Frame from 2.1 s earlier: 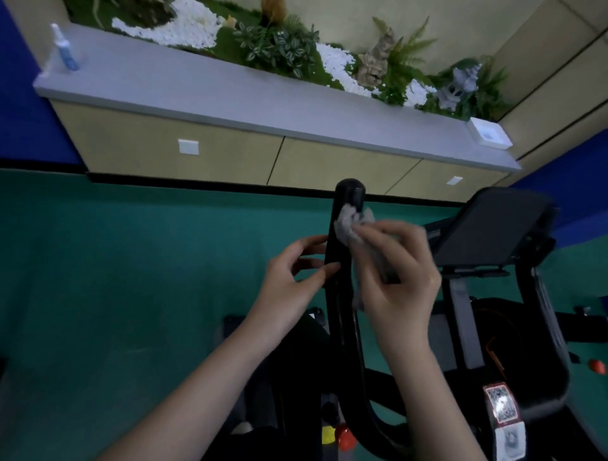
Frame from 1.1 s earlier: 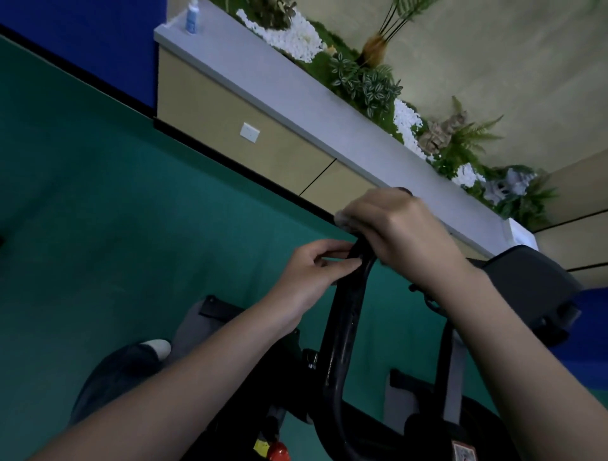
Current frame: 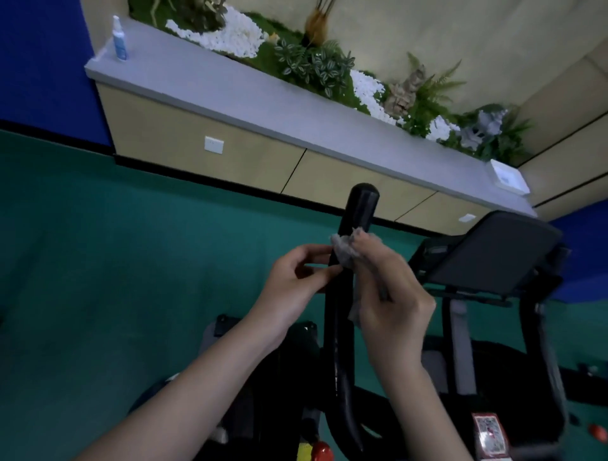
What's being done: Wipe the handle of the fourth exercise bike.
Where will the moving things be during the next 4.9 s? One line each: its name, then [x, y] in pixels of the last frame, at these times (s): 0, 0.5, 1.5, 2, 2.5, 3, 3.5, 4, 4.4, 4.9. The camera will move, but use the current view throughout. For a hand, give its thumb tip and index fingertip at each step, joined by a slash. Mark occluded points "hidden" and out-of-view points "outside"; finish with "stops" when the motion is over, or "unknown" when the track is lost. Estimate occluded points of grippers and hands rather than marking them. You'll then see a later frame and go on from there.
grey cleaning cloth: [350, 255] [372, 219] [363, 246] [352, 279] [351, 314] [351, 323] [346, 325] [354, 332] [358, 327] [357, 374]
left hand: [338, 267]/[339, 251] [339, 268]/[337, 251] [341, 268]/[343, 253] [336, 262]/[340, 246] [367, 243]/[370, 234] [371, 245]/[358, 247] [372, 247]/[359, 247] [375, 256]/[353, 257] stops
right hand: [362, 261]/[357, 243] [393, 205]/[386, 195] [374, 212]/[357, 210] [373, 258]/[358, 255] [362, 288]/[355, 284] [350, 306]/[354, 300] [352, 314]/[352, 308] [364, 295]/[354, 291] [357, 285]/[344, 291] [351, 321]/[338, 332]

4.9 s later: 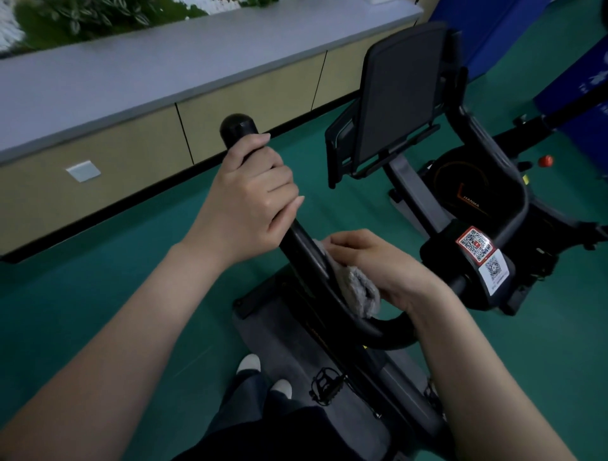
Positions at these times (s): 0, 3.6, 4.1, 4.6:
grey cleaning cloth: [354, 285] hidden hidden [338, 328]
left hand: [295, 183]/[279, 195] [278, 191]/[281, 192] [315, 261]/[317, 253] [316, 268]/[321, 251]

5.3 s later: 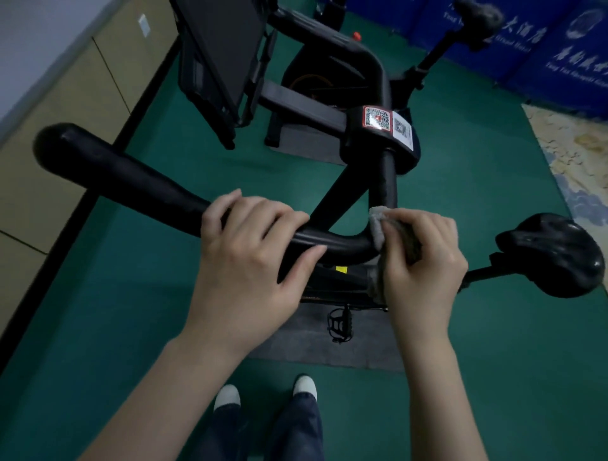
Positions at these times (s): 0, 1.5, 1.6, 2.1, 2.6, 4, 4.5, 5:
grey cleaning cloth: [382, 242] [356, 221] [355, 220] [377, 208] [390, 185] [382, 228] [377, 246] [373, 264]
left hand: [317, 240]/[299, 218] [321, 229]/[295, 219] [330, 225]/[307, 219] [348, 227]/[334, 230] [358, 221]/[347, 232] [353, 216]/[343, 239] [351, 217]/[340, 239] [357, 217]/[344, 238]
right hand: [390, 223]/[382, 220] [355, 213]/[354, 217] [356, 212]/[358, 216] [372, 205]/[370, 205] [384, 175]/[377, 176] [389, 205]/[389, 198] unknown

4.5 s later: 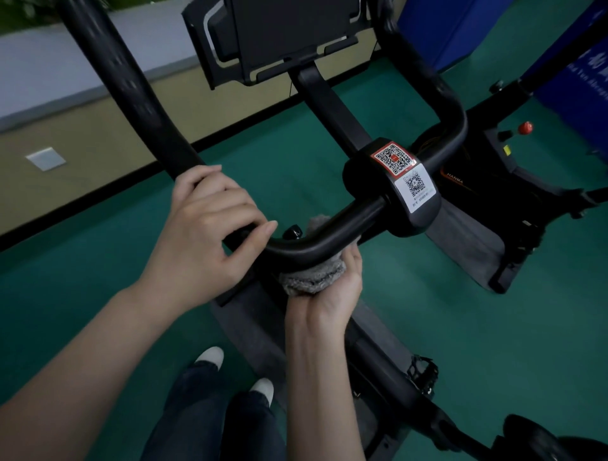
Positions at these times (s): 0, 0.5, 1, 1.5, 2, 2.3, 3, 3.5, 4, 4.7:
grey cleaning cloth: [309, 277] [288, 288] [332, 289] [243, 227] [200, 175] [145, 110] [103, 28] [130, 73] outside [131, 145]
left hand: [270, 212]/[258, 230] [273, 215]/[260, 232] [263, 241]/[262, 217] [177, 200]/[178, 144] [81, 58]/outside [64, 26]/outside [57, 19]/outside [66, 29]/outside [129, 103]/[102, 70] [205, 203]/[188, 182]

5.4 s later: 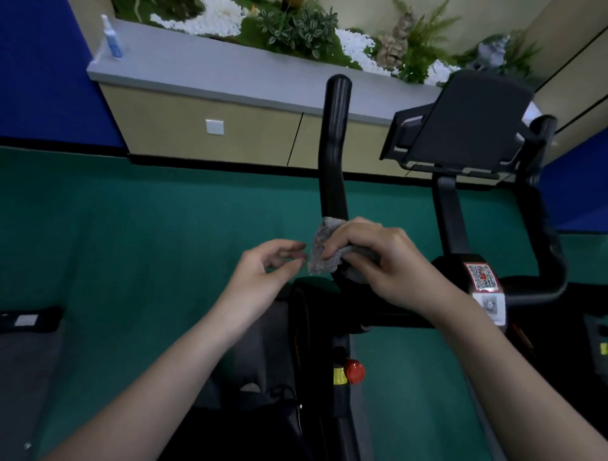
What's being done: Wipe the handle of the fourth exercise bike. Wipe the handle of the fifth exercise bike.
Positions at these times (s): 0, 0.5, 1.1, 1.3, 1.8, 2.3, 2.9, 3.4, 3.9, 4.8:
grey cleaning cloth: [330, 247] [358, 250] outside outside outside outside hidden hidden hidden hidden
left hand: [302, 262]/[309, 246] [256, 257]/[265, 244] outside outside outside outside unknown
right hand: [344, 253]/[327, 256] [360, 233]/[345, 221] outside outside outside outside unknown

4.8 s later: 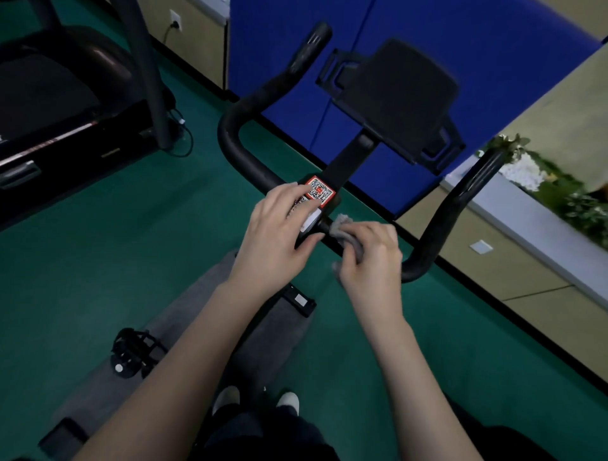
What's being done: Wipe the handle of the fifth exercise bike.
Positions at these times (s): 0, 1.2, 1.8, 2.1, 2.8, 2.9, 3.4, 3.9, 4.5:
grey cleaning cloth: [343, 238] [334, 227] [333, 226] [374, 256] [361, 253] [370, 263] [387, 269] [339, 286] [315, 272]
left hand: [317, 233]/[314, 202] [298, 236]/[313, 201] [294, 233]/[313, 205] [330, 247]/[331, 208] [338, 251]/[335, 221] [340, 250]/[334, 222] [341, 248]/[338, 222] [335, 243]/[339, 223] [324, 232]/[333, 226]
right hand: [352, 243]/[338, 231] [330, 233]/[331, 222] [324, 232]/[326, 224] [373, 254]/[376, 247] [352, 219]/[346, 224] [365, 227]/[359, 232] [394, 256]/[390, 252] [363, 280]/[372, 278] [331, 264]/[337, 257]

